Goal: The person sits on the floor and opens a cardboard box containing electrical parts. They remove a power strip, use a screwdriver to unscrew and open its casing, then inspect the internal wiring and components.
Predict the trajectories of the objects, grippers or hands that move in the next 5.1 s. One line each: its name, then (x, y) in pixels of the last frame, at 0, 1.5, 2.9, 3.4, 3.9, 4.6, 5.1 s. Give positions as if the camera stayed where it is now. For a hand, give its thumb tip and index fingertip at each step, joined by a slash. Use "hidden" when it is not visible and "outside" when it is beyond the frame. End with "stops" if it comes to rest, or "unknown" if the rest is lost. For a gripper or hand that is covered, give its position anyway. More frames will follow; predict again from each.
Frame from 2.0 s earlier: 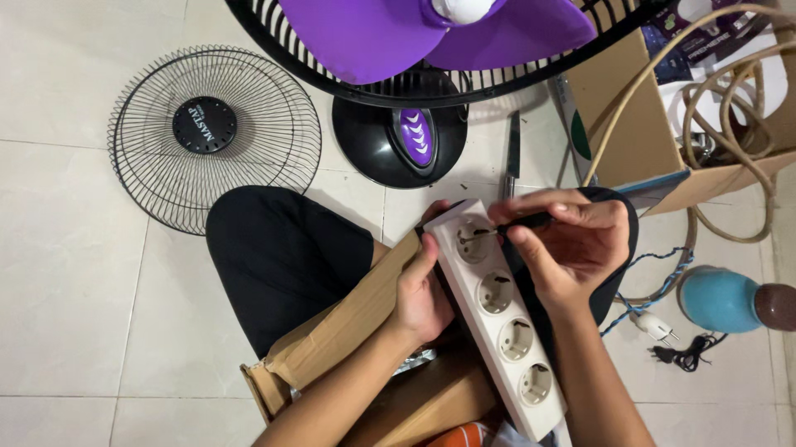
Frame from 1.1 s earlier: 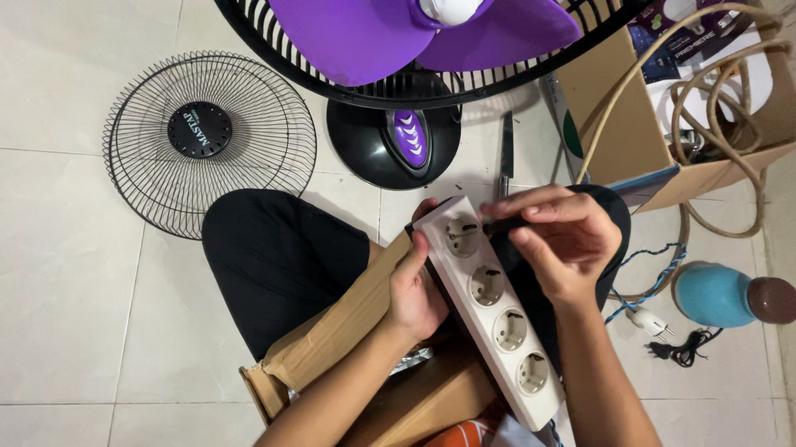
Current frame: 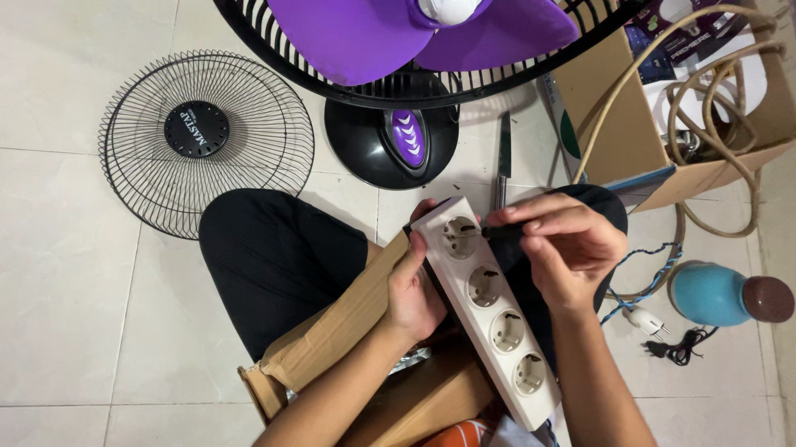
black power strip base with cord: (448, 303) (448, 305) (451, 307) (452, 311) (454, 312) (403, 234) (406, 231)
black-handled screwdriver: (498, 231) (504, 232) (549, 221) (501, 258) (501, 267) hidden hidden
left hand: (410, 232)/(436, 201) (411, 233)/(436, 202) (412, 235)/(441, 204) (412, 235)/(438, 207) (413, 235)/(439, 207) (385, 249)/(441, 217) (392, 249)/(444, 216)
right hand: (525, 240)/(533, 229) (527, 238)/(541, 220) (589, 225)/(607, 215) (462, 252)/(469, 237) (479, 255)/(461, 239) (454, 207)/(453, 202) (476, 183)/(461, 203)

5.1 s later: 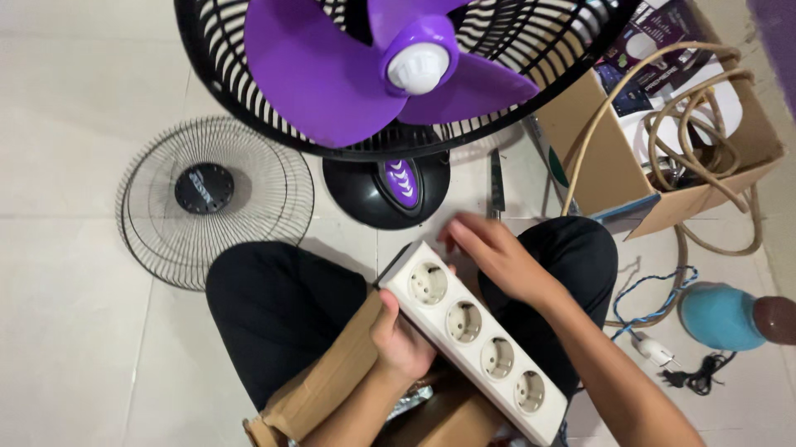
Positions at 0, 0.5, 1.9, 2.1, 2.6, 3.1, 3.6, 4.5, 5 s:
white power strip cover: (475, 340) (464, 335) (494, 335) (545, 307) (576, 291) (537, 297) (483, 274) (372, 232) (332, 233)
black power strip base with cord: (398, 271) (435, 334) (452, 332) (452, 334) (472, 353) (514, 389) stops
black-handled screwdriver: hidden hidden hidden hidden (522, 334) (518, 349) (522, 325) (528, 283) (541, 269)
left hand: (378, 293)/(429, 257) (391, 303)/(431, 264) (378, 284)/(431, 252) (365, 276)/(422, 244) (354, 254)/(402, 238) (420, 213)/(451, 214) (401, 218)/(421, 223) (329, 222)/(335, 219) (477, 371)/(480, 290)
right hand: (453, 226)/(444, 244) (455, 370)/(485, 307) (482, 363)/(500, 312) (540, 332)/(541, 277) (622, 268)/(537, 267) (535, 244)/(472, 257) (493, 246)/(445, 277) (535, 243)/(518, 253) (553, 221)/(540, 230)

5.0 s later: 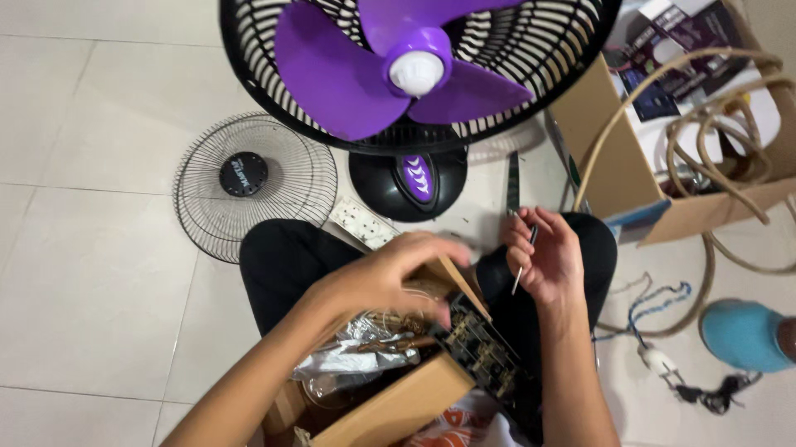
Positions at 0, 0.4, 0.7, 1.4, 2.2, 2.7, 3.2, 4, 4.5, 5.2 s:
black power strip base with cord: (483, 350) (487, 359) (437, 300) (358, 235) (350, 235) (339, 238) (354, 240) (353, 238) stops
black-handled screwdriver: (526, 255) (536, 259) (541, 316) hidden hidden hidden (452, 301) (420, 284) (401, 286) (387, 285)
left hand: (437, 325)/(457, 262) (445, 357)/(475, 301) (392, 275)/(425, 205) (307, 240)/(373, 201) (294, 229)/(363, 206) (281, 229)/(342, 201) (294, 223)/(362, 197) (298, 226)/(368, 204) stops
right hand: (542, 209)/(527, 216) (561, 211)/(542, 215) (531, 278)/(512, 273) (463, 296)/(451, 313) (449, 405)/(470, 408) (414, 381)/(426, 381) (439, 303)/(438, 309) (444, 277)/(442, 279) (397, 281)/(424, 274) (387, 294)/(419, 274)

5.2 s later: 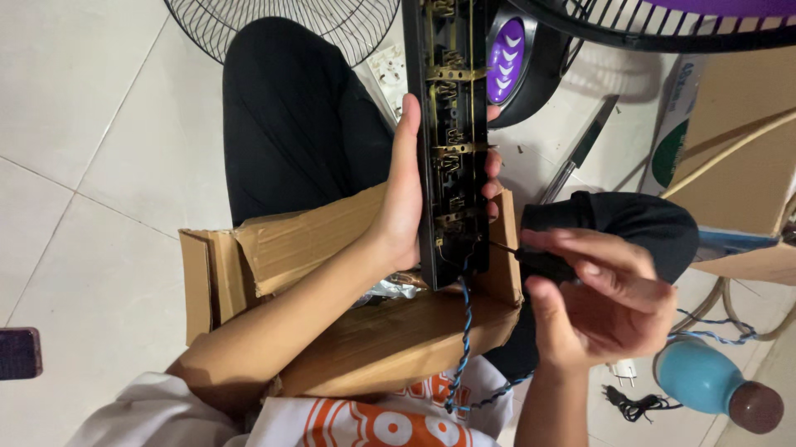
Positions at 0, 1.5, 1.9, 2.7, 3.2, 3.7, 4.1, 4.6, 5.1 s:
black power strip base with cord: (450, 139) (448, 141) (451, 129) (468, 176) (469, 180) (481, 184) stops
black-handled screwdriver: (532, 257) (543, 256) (554, 263) (793, 87) (617, 170) (666, 296) (593, 325) (572, 320) (567, 324)
table fan with purple blades: (585, 25) (585, 25) (585, 25) outside hidden hidden hidden hidden hidden
left hand: (400, 97)/(502, 111) (398, 100)/(500, 111) (406, 104)/(502, 113) (420, 144)/(507, 146) (418, 147)/(507, 150) (436, 144)/(528, 146) stops
right hand: (535, 275)/(600, 267) (582, 280)/(606, 271) (576, 274)/(614, 271) (774, 98)/outside (583, 165)/(577, 166) (676, 301)/(652, 281) (598, 326)/(612, 315) (564, 317)/(570, 305) (556, 320)/(561, 310)

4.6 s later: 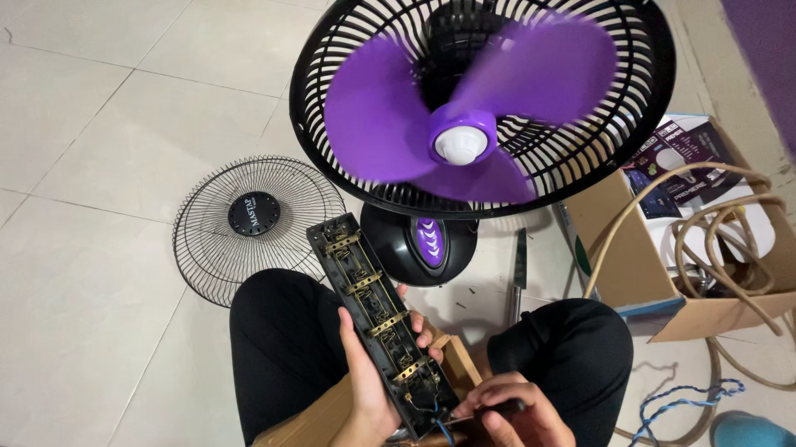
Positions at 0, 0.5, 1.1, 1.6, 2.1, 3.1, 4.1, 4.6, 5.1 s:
black power strip base with cord: (383, 324) (380, 324) (377, 321) (376, 315) (375, 312) (375, 305) (382, 304) (387, 301) (389, 301)
black-handled screwdriver: (495, 410) (487, 414) (499, 195) (525, 186) (520, 145) (520, 233) (584, 205) (514, 218) (562, 207)
table fan with purple blades: (460, 145) (460, 145) (456, 138) (462, 134) (464, 138) (460, 133) (486, 128) (477, 120) (477, 120)
left hand: (340, 309)/(405, 288) (340, 309)/(405, 288) (335, 307)/(400, 286) (332, 307)/(397, 285) (331, 308)/(395, 284) (336, 299)/(397, 279) (351, 293)/(406, 275) (349, 295)/(412, 275) (350, 292)/(415, 273)
right hand: (489, 410)/(488, 397) (479, 414)/(478, 404) (474, 183)/(518, 118) (500, 158)/(533, 127) (526, 139)/(514, 48) (500, 223)/(480, 203) (558, 180)/(597, 119) (505, 219)/(479, 203) (538, 195)/(523, 153)

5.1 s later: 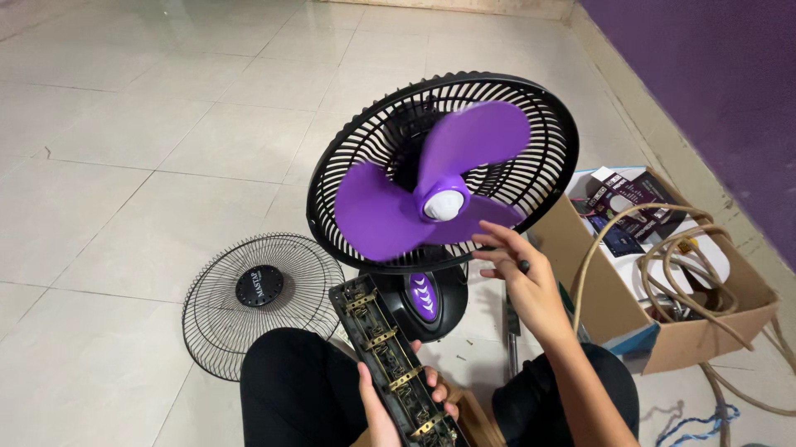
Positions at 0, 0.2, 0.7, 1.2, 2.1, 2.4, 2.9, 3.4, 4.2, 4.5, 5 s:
black power strip base with cord: (393, 369) (394, 368) (394, 367) (384, 365) (367, 334) (365, 335) stops
black-handled screwdriver: (522, 266) (527, 263) (543, 262) (534, 267) (473, 418) (461, 401) (461, 412) (451, 389) (438, 381) stops
left hand: (357, 362)/(415, 340) (358, 363)/(416, 340) (358, 362)/(415, 339) (352, 362)/(401, 338) (335, 337)/(392, 311) stops
right hand: (502, 258)/(485, 226) (504, 255)/(491, 217) (524, 231)/(503, 211) (524, 275)/(511, 276) (488, 421)/(508, 411) (472, 407)/(489, 399) (475, 412)/(489, 402) (463, 392)/(475, 384) (450, 378)/(443, 360) (449, 377)/(454, 357) (447, 381)/(459, 372)

